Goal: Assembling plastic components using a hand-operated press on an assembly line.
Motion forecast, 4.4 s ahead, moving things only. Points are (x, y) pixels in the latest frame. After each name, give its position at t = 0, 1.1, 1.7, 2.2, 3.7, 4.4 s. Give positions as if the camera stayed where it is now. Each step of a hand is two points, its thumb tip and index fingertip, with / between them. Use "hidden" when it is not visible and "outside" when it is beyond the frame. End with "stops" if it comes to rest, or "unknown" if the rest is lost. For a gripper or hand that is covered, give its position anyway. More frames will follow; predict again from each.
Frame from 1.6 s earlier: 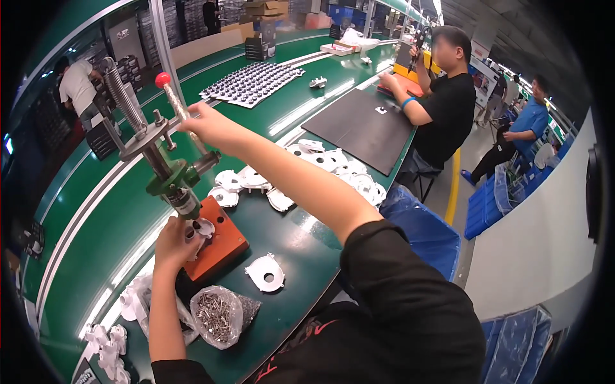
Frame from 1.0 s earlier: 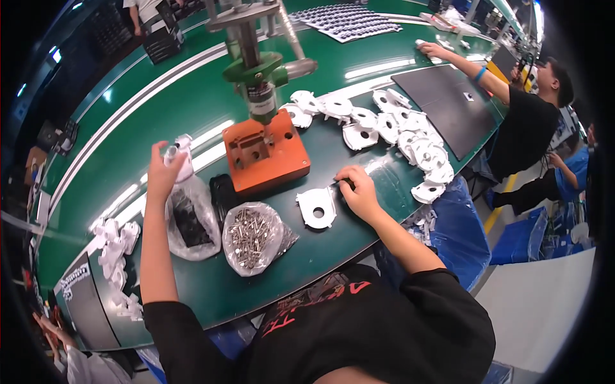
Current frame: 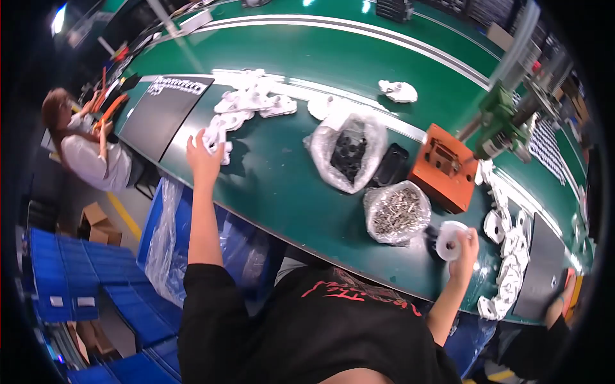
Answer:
round white plastic cover: (450, 241) (476, 216) (473, 179) (452, 248) (371, 263) (379, 279)
oblong white plastic housing: (217, 146) (195, 169) (240, 181) (249, 159) (364, 256) (368, 279)
left hand: (222, 144)/(204, 129) (200, 179)/(193, 171) (247, 186)/(236, 174) (234, 169)/(232, 162) (402, 235)/(413, 228) (368, 252)/(376, 252)
right hand: (460, 232)/(460, 230) (495, 209)/(476, 183) (497, 185)/(473, 163) (486, 249)/(453, 216) (382, 280)/(380, 253) (376, 305)/(394, 235)

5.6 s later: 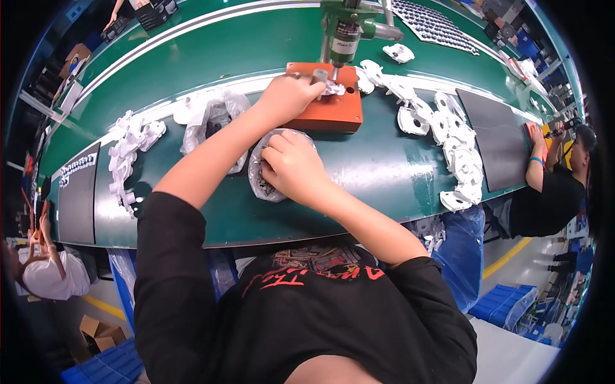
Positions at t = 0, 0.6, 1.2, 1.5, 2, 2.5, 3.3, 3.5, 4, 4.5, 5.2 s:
small black plastic cap: hidden hidden hidden hidden (205, 108) (205, 107) (309, 90) (331, 89) stops
small metal pin: hidden hidden (270, 155) (274, 156) (273, 153) (280, 143) (374, 141) (375, 136) (361, 122) (342, 83) (332, 77)
left hand: (310, 90)/(310, 88) (297, 87)/(298, 81) (216, 129)/(217, 122) (222, 129)/(225, 122) (215, 110)/(210, 109) (211, 100)/(209, 99) (319, 67)/(314, 68) (327, 80)/(326, 80) (327, 80)/(325, 78) (304, 84)/(305, 81) (307, 93)/(310, 90)
right hand: (268, 163)/(268, 157) (276, 156)/(274, 150) (280, 153)/(276, 150) (280, 156)/(278, 152) (282, 153)/(281, 148) (294, 141)/(289, 139) (375, 143)/(376, 138) (378, 140)/(379, 135) (365, 125)/(366, 121) (345, 86)/(343, 83) (335, 79)/(337, 80)

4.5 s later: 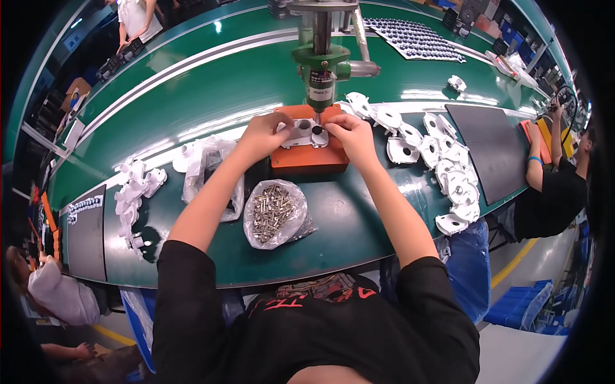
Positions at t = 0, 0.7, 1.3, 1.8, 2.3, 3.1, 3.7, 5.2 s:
metal press lever with red knob: (360, 34) (360, 34) (360, 34) (349, 19) (353, 109) (365, 40) hidden (358, 35)
round white plastic cover: (304, 134) (301, 129) (302, 134) (285, 134) (288, 132) (285, 118) (210, 92) (210, 92)
oblong white plastic housing: (302, 132) (299, 127) (301, 131) (284, 132) (288, 130) (286, 114) (211, 88) (211, 88)
round white plastic cover: (451, 224) (451, 224) (451, 224) (451, 224) (451, 224) (451, 224) (452, 222) (382, 206)
oblong white plastic housing: hidden hidden (131, 242) (131, 242) (131, 242) (131, 242) (131, 242) (160, 229)
small metal pin: (325, 125) (316, 119) (322, 128) (311, 128) hidden hidden hidden hidden
left hand: (289, 130)/(290, 126) (292, 138)/(295, 134) (298, 148)/(302, 142) (295, 147)/(300, 141) (290, 147)/(294, 142) (279, 112)/(267, 102) (166, 179)/(160, 168) (158, 240)/(146, 233)
right hand: (329, 127)/(327, 123) (319, 121)/(322, 120) (342, 138)/(338, 128) outside (373, 175)/(387, 164) (400, 41)/(392, 42) (445, 221)/(468, 211) (394, 213)/(384, 182)

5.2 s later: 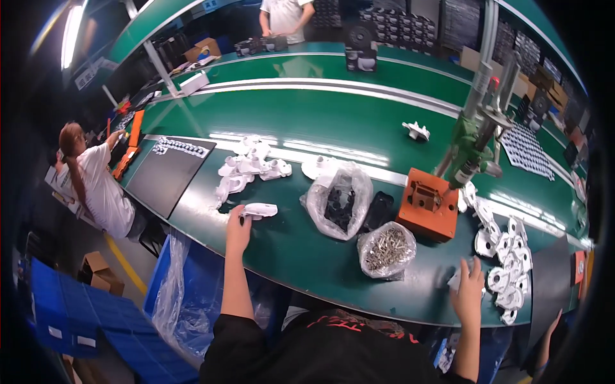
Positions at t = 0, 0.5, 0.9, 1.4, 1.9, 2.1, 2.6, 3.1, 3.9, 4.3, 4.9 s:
round white plastic cover: (456, 280) (446, 273) (453, 275) (418, 267) (420, 231) (394, 217) (434, 196) (429, 201) stops
oblong white plastic housing: (258, 210) (236, 191) (254, 202) (413, 260) (415, 223) (392, 209) (433, 192) (428, 197) stops
small black plastic cap: hidden hidden hidden hidden hidden hidden hidden hidden hidden (340, 178) (426, 178)
left hand: (249, 218)/(241, 206) (216, 202)/(215, 193) (238, 192)/(250, 178) (406, 258)/(409, 250) (399, 271)/(395, 243) (371, 229)/(368, 220) (420, 197)/(421, 194) (417, 202)/(423, 194) (326, 186)/(324, 180) (337, 168)/(334, 163) (421, 171)/(418, 173)
right hand: (459, 291)/(464, 262) (421, 286)/(444, 264) (439, 286)/(456, 268) (400, 290)/(425, 241) (404, 250)/(437, 204) (389, 246)/(419, 198) (375, 245)/(380, 235) (380, 244)/(385, 236) (374, 240)/(379, 235) (377, 236)/(383, 235) (424, 239)/(428, 243)

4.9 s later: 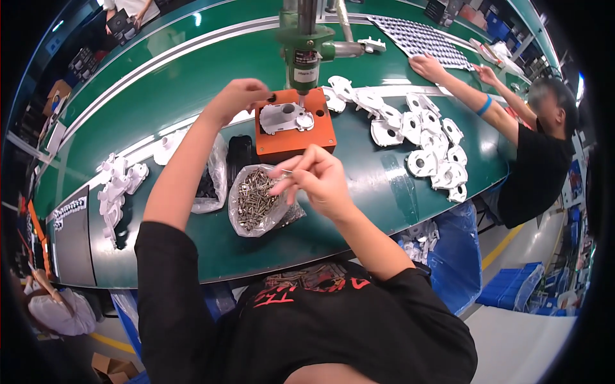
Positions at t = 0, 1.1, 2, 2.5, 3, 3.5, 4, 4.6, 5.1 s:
metal press lever with red knob: (343, 19) (343, 19) (343, 19) (343, 19) (343, 19) (360, 16) (371, 86) (365, 16) (368, 10)
round white plastic cover: (285, 119) (285, 119) (292, 117) (286, 118) (280, 117) (270, 118) (264, 119) (282, 122) (189, 93)
oblong white plastic housing: (283, 116) (283, 116) (290, 114) (284, 115) (280, 115) (270, 115) (265, 117) (283, 117) (189, 90)
small black plastic cap: (272, 98) (302, 112) (300, 114) (300, 114) (300, 114) (300, 114) (300, 114) hidden hidden
small metal pin: (285, 173) (317, 177) (327, 117) (303, 109) (304, 110) (301, 111) hidden hidden hidden
left hand: (268, 93)/(267, 97) (297, 106)/(299, 105) (269, 129)/(269, 119) (276, 135)/(281, 123) (277, 134)/(282, 124) (275, 132)/(281, 123) (274, 135)/(279, 125) (286, 116)/(276, 103) (222, 99)/(214, 92)
right hand: (294, 169)/(301, 171) (321, 178)/(317, 159) (330, 122)/(330, 118) (307, 107)/(310, 105) (313, 121)/(311, 112) outside (359, 125)/(366, 113) outside (375, 99)/(370, 94)

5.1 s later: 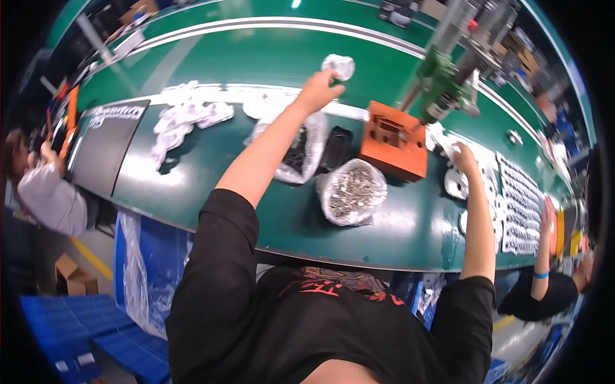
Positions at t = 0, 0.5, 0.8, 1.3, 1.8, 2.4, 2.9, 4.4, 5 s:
round white plastic cover: (338, 67) (359, 62) (359, 62) (359, 62) (359, 62) (359, 62) (359, 62) hidden hidden
oblong white plastic housing: (337, 65) (359, 59) (359, 59) (359, 59) (359, 59) (359, 59) (359, 59) hidden hidden
round white plastic cover: (452, 149) (456, 149) (464, 140) (437, 167) (356, 195) (350, 214) (358, 177) (399, 140) (396, 136)
oblong white plastic housing: (163, 147) (161, 146) (163, 157) (264, 156) (339, 198) (334, 216) (336, 180) (399, 136) (395, 133)
left hand: (338, 87)/(331, 77) (162, 142)/(153, 140) (150, 144)/(157, 142) (241, 138)/(252, 129) (333, 176)/(333, 175) (342, 198)/(349, 193) (348, 203)/(335, 174) (389, 137)/(388, 134) (281, 120)/(286, 110)
right hand: (453, 151)/(451, 144) (456, 154)/(456, 147) (467, 151)/(471, 143) (451, 178)/(449, 163) (365, 197)/(355, 167) (360, 202)/(353, 175) (381, 179)/(364, 159) (356, 191)/(358, 184) (358, 183)/(361, 180)

